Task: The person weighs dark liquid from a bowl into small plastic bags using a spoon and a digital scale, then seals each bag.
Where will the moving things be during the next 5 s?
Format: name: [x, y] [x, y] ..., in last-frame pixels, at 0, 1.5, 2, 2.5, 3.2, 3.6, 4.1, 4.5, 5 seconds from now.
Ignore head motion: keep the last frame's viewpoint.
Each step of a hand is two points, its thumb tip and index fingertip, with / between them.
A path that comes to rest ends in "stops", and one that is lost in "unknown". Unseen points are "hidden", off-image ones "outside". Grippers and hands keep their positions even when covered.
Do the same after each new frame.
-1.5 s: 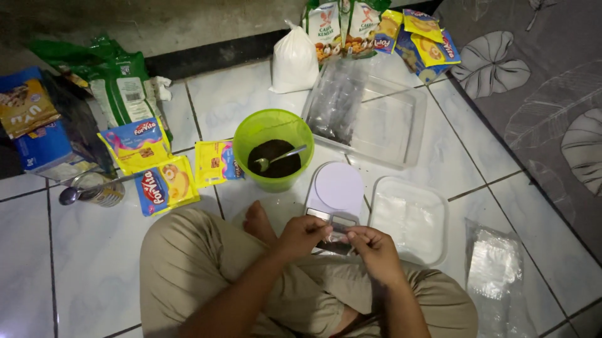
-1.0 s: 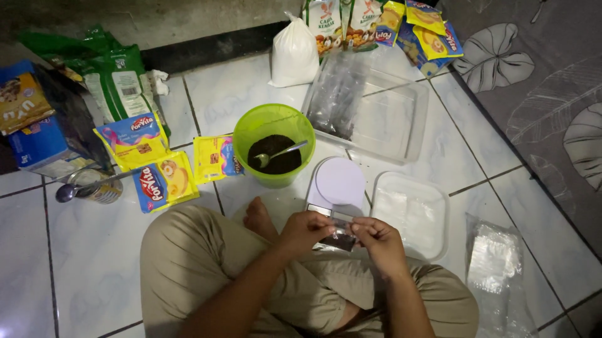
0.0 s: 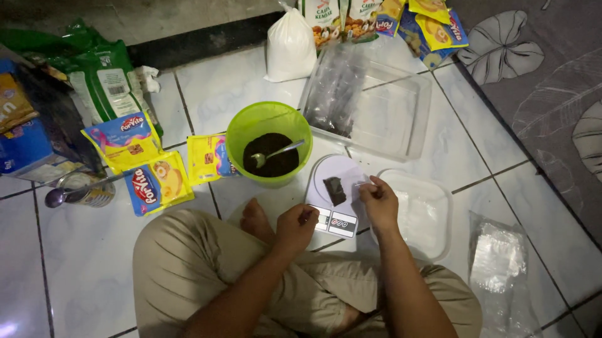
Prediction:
small clear plastic bag: [343, 189] [338, 210] [299, 162] [295, 154] [293, 155] [292, 157] [296, 155] [301, 161] [342, 193]
left hand: [315, 212]/[316, 212] [335, 222]/[320, 197] [302, 171]/[310, 168] [299, 164]/[306, 166] [297, 165]/[306, 167] [298, 166]/[307, 169] [301, 167]/[308, 169] [308, 176]/[305, 161] [314, 205]/[309, 182]
right hand: [362, 189]/[372, 179] [355, 202]/[357, 181] [295, 143]/[284, 142] [287, 132]/[280, 137] [285, 140]/[278, 137] [287, 135]/[279, 135] [294, 135]/[285, 136] [321, 151]/[311, 140] [361, 184]/[361, 186]

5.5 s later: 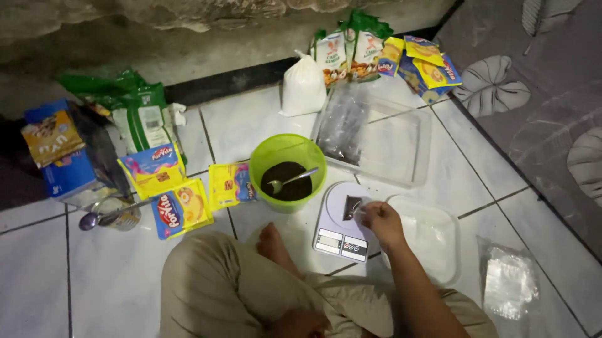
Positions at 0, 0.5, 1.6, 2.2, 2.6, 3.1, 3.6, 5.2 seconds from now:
small clear plastic bag: [356, 208] [363, 213] [361, 212] [361, 212] [361, 211] [361, 211] [358, 210] [350, 148]
right hand: [371, 205]/[368, 209] [389, 220]/[395, 216] [385, 219]/[390, 219] [385, 219]/[389, 219] [384, 218]/[387, 220] [374, 218]/[379, 226] [374, 217]/[370, 214] [358, 148]/[354, 148]

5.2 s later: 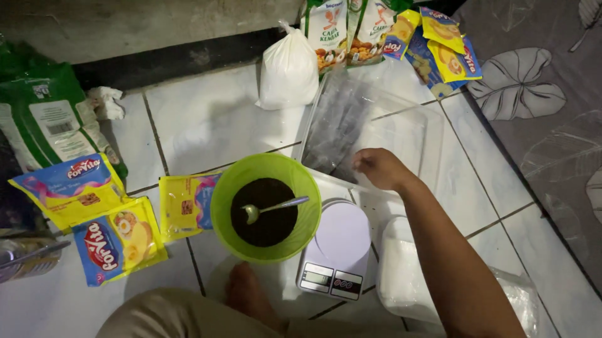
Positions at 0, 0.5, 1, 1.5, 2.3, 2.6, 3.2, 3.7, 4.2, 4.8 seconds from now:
small clear plastic bag: hidden hidden hidden [411, 290] [411, 327] outside [343, 321] [344, 320] [341, 326] outside
right hand: [356, 165]/[351, 164] [356, 165]/[352, 157] [449, 234]/[453, 224] [406, 280]/[423, 273] [411, 316]/[407, 307] outside/[356, 327] [359, 329]/[360, 306] [360, 330]/[364, 314] [361, 328]/[355, 318] outside/[343, 324]

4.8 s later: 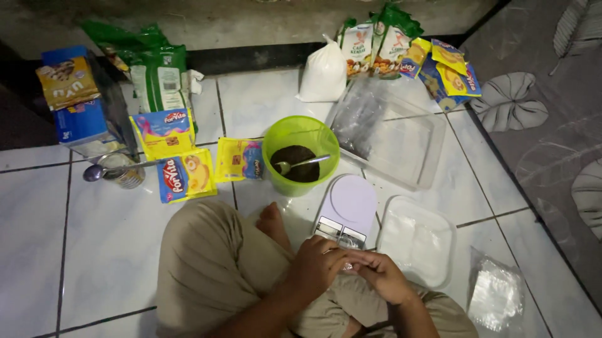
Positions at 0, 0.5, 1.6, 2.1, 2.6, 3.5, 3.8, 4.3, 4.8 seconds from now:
small clear plastic bag: [348, 262] [351, 262] [293, 134] [269, 119] [268, 115] [274, 134] [281, 140] [285, 141] [284, 135]
metal spoon: [303, 162] [303, 162] [303, 162] [290, 165] [295, 162] [306, 156] [332, 139] [320, 138] [301, 115]
left hand: [346, 259]/[349, 253] [350, 256]/[357, 252] [288, 134]/[287, 127] [266, 117]/[262, 110] [269, 113]/[264, 107] [268, 135]/[269, 129] [274, 140]/[279, 134] [280, 142]/[284, 138] [279, 132]/[280, 129]
right hand: [355, 268]/[345, 254] [353, 271]/[343, 253] [369, 205]/[364, 200] [301, 169]/[305, 170] [299, 165]/[306, 164] [308, 153]/[315, 160] [335, 139]/[338, 148] [319, 136]/[326, 144] [314, 120]/[318, 129]

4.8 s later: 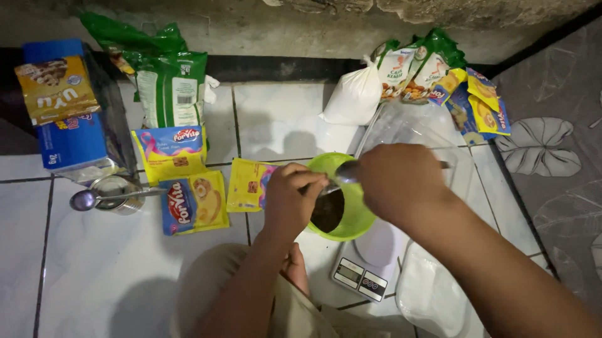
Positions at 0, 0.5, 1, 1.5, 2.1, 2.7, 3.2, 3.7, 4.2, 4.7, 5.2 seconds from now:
small clear plastic bag: [330, 186] [328, 184] [327, 186] [326, 187] [330, 189] [327, 187] [324, 185] [349, 194] [371, 244] [399, 275] [392, 256]
metal spoon: [360, 172] [348, 189] [344, 194] [339, 200] [385, 186] [367, 169] [330, 197] stops
left hand: [325, 181]/[325, 178] [318, 181]/[318, 176] [317, 188]/[322, 182] [314, 183]/[318, 177] [319, 186]/[325, 178] [321, 184]/[324, 178] [316, 176]/[315, 168] [352, 193]/[342, 178] [371, 230]/[370, 223] [391, 267]/[388, 259] [353, 337]/[344, 329]
right hand: [379, 182]/[380, 190] [354, 193]/[356, 195] [319, 202]/[313, 196] [339, 202]/[346, 207] [392, 186]/[395, 192] [383, 175]/[389, 188] [350, 198]/[347, 200] [381, 202]/[350, 173] [394, 238]/[369, 229] [423, 280]/[413, 276] [409, 261]/[403, 260]

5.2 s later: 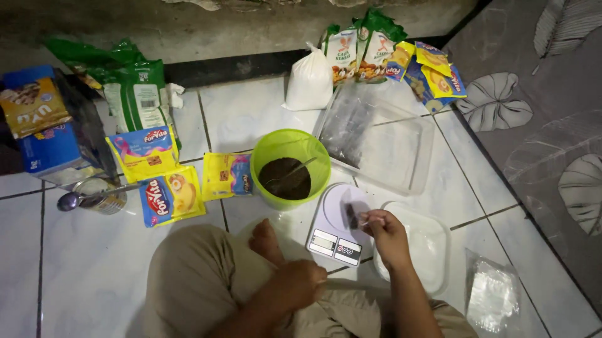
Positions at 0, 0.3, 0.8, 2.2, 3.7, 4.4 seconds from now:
small clear plastic bag: [357, 216] [355, 212] [357, 211] [363, 209] [316, 178] [310, 179]
left hand: [324, 289]/[317, 285] [325, 284]/[317, 279] [324, 286]/[314, 283] [333, 279]/[324, 272] [321, 196]/[325, 198] [320, 195]/[324, 198]
right hand: [372, 217]/[367, 217] [373, 214]/[375, 209] [383, 216]/[389, 213] [375, 215]/[378, 203] [317, 156]/[307, 155] [310, 160]/[298, 156]

